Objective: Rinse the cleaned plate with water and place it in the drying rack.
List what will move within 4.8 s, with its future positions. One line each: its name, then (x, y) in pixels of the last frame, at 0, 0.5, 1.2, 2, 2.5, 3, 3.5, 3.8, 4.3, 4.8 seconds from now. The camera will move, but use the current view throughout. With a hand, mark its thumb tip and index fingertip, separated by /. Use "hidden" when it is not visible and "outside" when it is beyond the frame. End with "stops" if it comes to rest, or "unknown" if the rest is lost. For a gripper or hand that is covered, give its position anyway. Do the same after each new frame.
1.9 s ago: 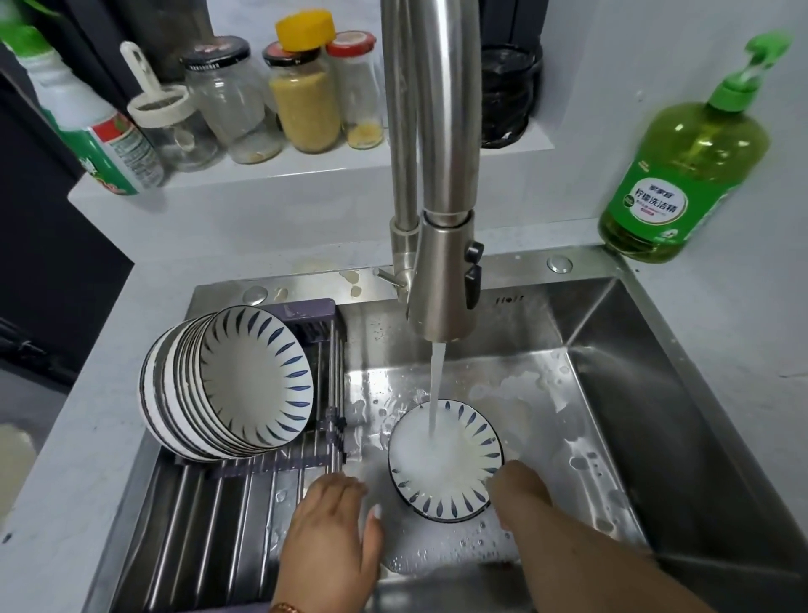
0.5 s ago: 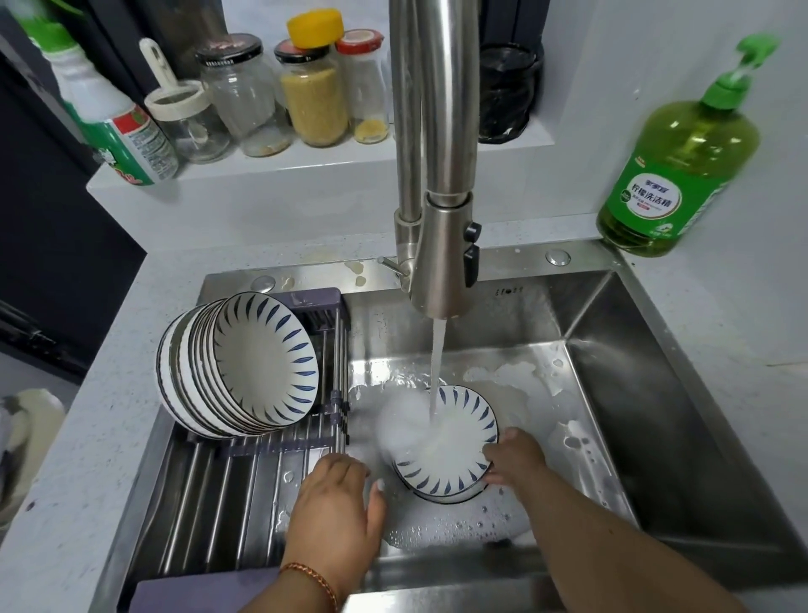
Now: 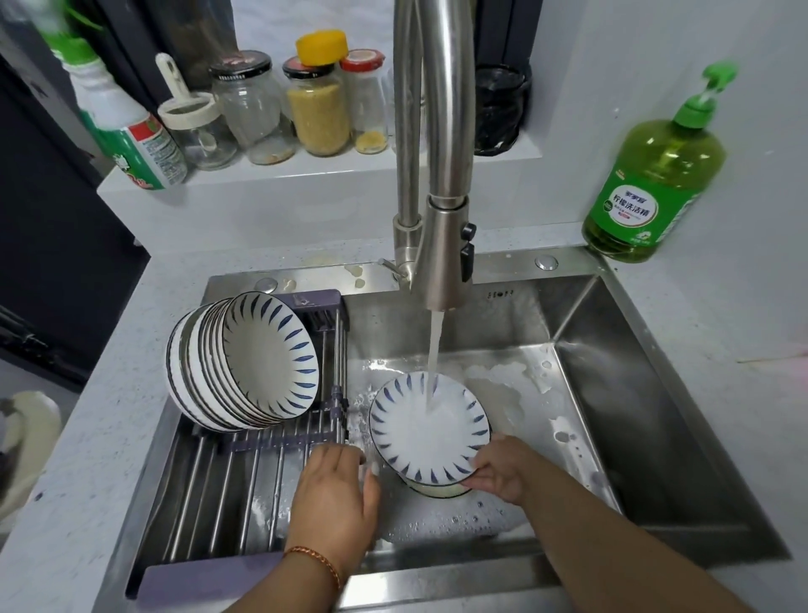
white plate with blue leaf pattern: (429, 428) (447, 407) (447, 394) (441, 391) (449, 408) (440, 392) (460, 384) (467, 376) (460, 401) (456, 375)
left hand: (369, 467)/(366, 472) (362, 439)/(360, 423) (385, 386)/(399, 367) (378, 379)/(395, 364) (389, 389)/(405, 375) (377, 363)/(396, 354) (467, 374)/(464, 368) (481, 356)/(457, 337) (427, 322)/(431, 332) (409, 348)/(420, 361)
right hand: (471, 473)/(460, 452) (494, 444)/(483, 422) (458, 477)/(429, 446) (419, 467)/(417, 466) (419, 397)/(419, 359) (467, 481)/(458, 430) (470, 410)/(458, 414) (473, 400)/(474, 417) (470, 403)/(460, 405) (509, 360)/(480, 349)

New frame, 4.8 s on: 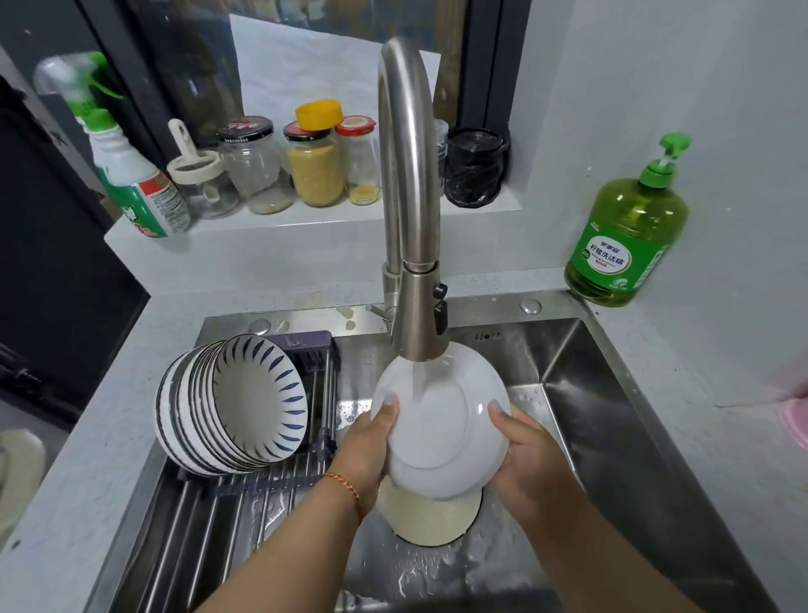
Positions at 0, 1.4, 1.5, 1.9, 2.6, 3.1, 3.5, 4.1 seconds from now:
white plate with blue leaf pattern: (441, 420) (399, 441) (391, 441) (423, 430) (460, 414) (423, 432) (432, 436) (415, 438)
left hand: (395, 392)/(406, 404) (378, 425)/(389, 412) (368, 424)/(378, 411) (385, 386)/(393, 388) (402, 405)/(414, 410) (368, 389)/(399, 391) (370, 400)/(392, 383) (366, 392)/(375, 380)
right hand: (488, 406)/(462, 394) (387, 364)/(395, 378) (385, 353)/(394, 381) (465, 384)/(430, 388) (486, 397)/(476, 387) (390, 488)/(371, 455) (384, 428)/(378, 389) (439, 512)/(429, 484)

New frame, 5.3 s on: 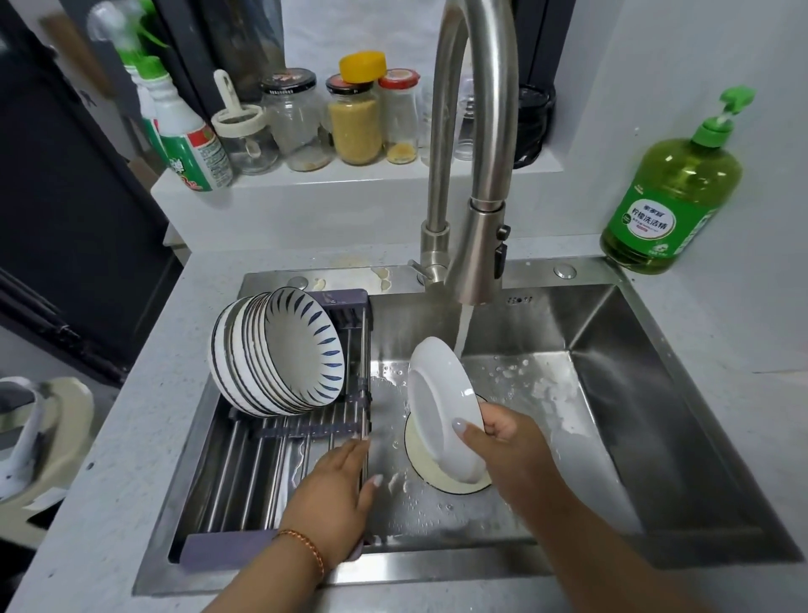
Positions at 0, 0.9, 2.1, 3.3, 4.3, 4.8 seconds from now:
white plate with blue leaf pattern: (446, 409) (303, 332) (315, 348) stops
cream ribbed plate with dark rim: (452, 446) (452, 446) (452, 446) (455, 444) (453, 396) (481, 418)
left hand: (378, 465)/(367, 423) (251, 339)/(260, 320) (355, 410)/(360, 382) (394, 461)/(387, 458) (394, 463)/(388, 466) (394, 445)/(396, 434)
right hand: (453, 420)/(446, 423) (283, 344)/(300, 365) (442, 417)/(446, 440) (495, 461)/(485, 463) (497, 439)/(489, 414) (540, 449)/(525, 441)

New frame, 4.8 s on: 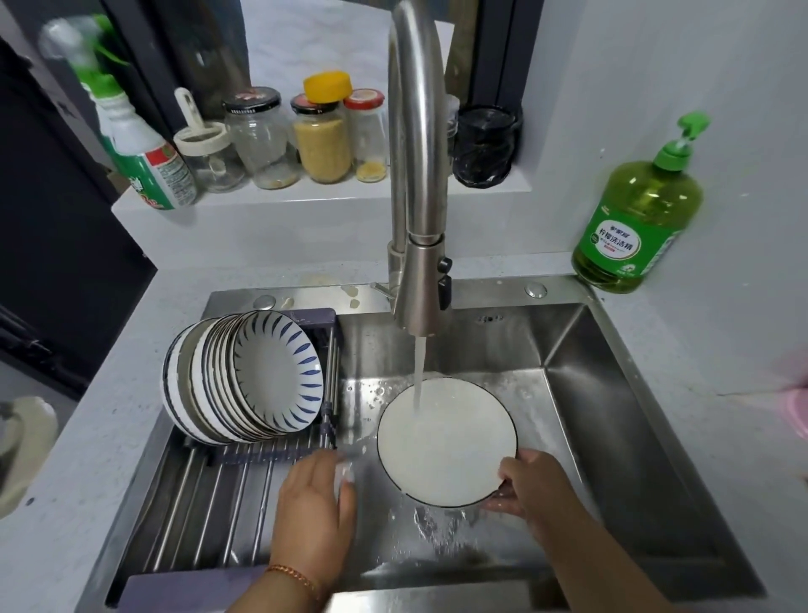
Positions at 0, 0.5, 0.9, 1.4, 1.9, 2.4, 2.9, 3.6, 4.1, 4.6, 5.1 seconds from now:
cream ribbed plate with dark rim: (447, 442) (445, 436) (452, 423) (461, 442) (447, 428) (456, 442) (446, 420) (450, 411) (444, 417) (451, 428) (443, 405)
left hand: (351, 475)/(356, 463) (372, 409)/(415, 412) (384, 395)/(413, 398) (392, 404)/(420, 401) (377, 394)/(415, 402) (387, 407)/(423, 406) (380, 386)/(411, 383) (433, 389)/(444, 386) (430, 361)/(413, 355) (403, 364)/(420, 375) (386, 378)/(403, 387)
right hand: (504, 476)/(490, 468) (508, 461)/(496, 443) (435, 488)/(424, 491) (446, 432)/(449, 389) (411, 472)/(400, 460) (435, 422)/(439, 390) (467, 519)/(466, 461) (466, 451)/(456, 451) (437, 454)/(460, 470) (467, 448)/(459, 445) (494, 398)/(471, 379)

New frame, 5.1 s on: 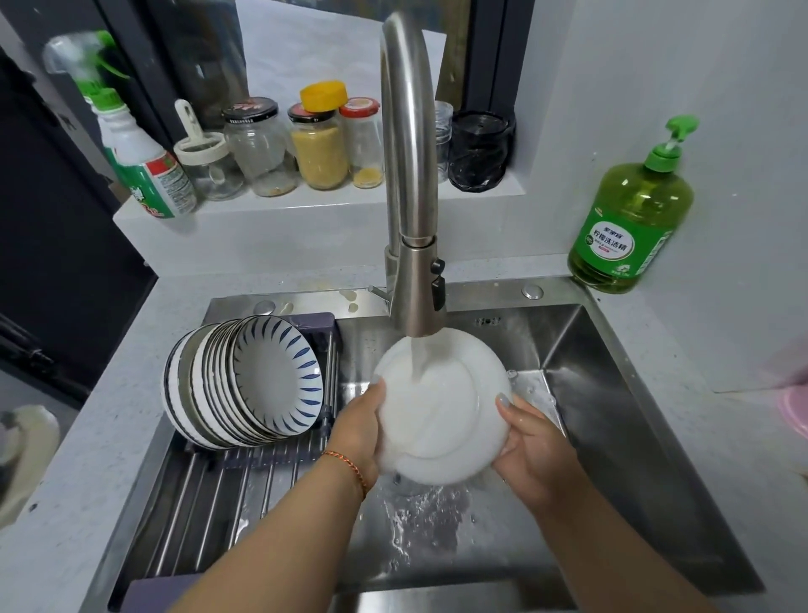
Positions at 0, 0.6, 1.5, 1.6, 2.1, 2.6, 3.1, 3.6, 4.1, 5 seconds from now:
cream ribbed plate with dark rim: (441, 406) (405, 389) (357, 395) (371, 396) (433, 397) (450, 385) (444, 400) (429, 403) (409, 411) (440, 395)
left hand: (384, 380)/(401, 389) (395, 366)/(398, 355) (342, 391)/(336, 380) (350, 386)/(348, 378) (360, 363)/(382, 365) (380, 366)/(405, 376) (390, 345)/(439, 362) (369, 360)/(410, 371) (358, 375)/(379, 364) (419, 363)/(431, 367)
right hand: (491, 398)/(468, 380) (464, 383)/(437, 373) (392, 342)/(386, 362) (415, 347)/(392, 362) (491, 369)/(458, 357) (498, 364)/(473, 351) (450, 451)/(438, 429) (382, 438)/(361, 403) (402, 407)/(409, 358) (438, 434)/(427, 431)

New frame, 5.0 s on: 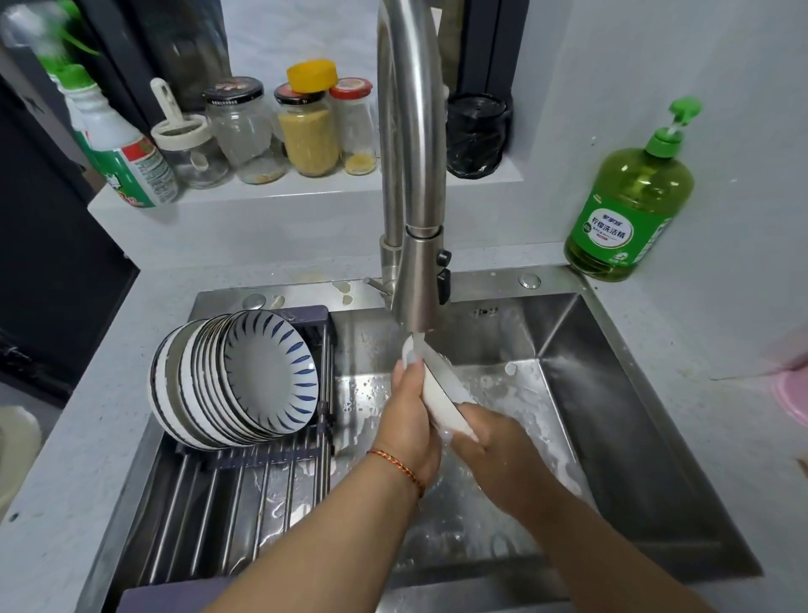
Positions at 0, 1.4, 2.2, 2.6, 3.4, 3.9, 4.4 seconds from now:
cream ribbed plate with dark rim: (442, 389) (414, 428) (277, 354) (256, 357) (265, 362) (272, 365) (272, 365)
left hand: (419, 357)/(431, 360) (353, 398)/(351, 391) (197, 338)/(235, 322) (192, 336)/(239, 332) (192, 338)/(225, 335) (350, 428)/(356, 431) (417, 302)/(409, 282)
right hand: (443, 430)/(430, 427) (431, 408)/(420, 404) (270, 359)/(258, 367) (241, 371)/(239, 368) (244, 377)/(235, 377) (431, 475)/(421, 471) (525, 522)/(524, 469)

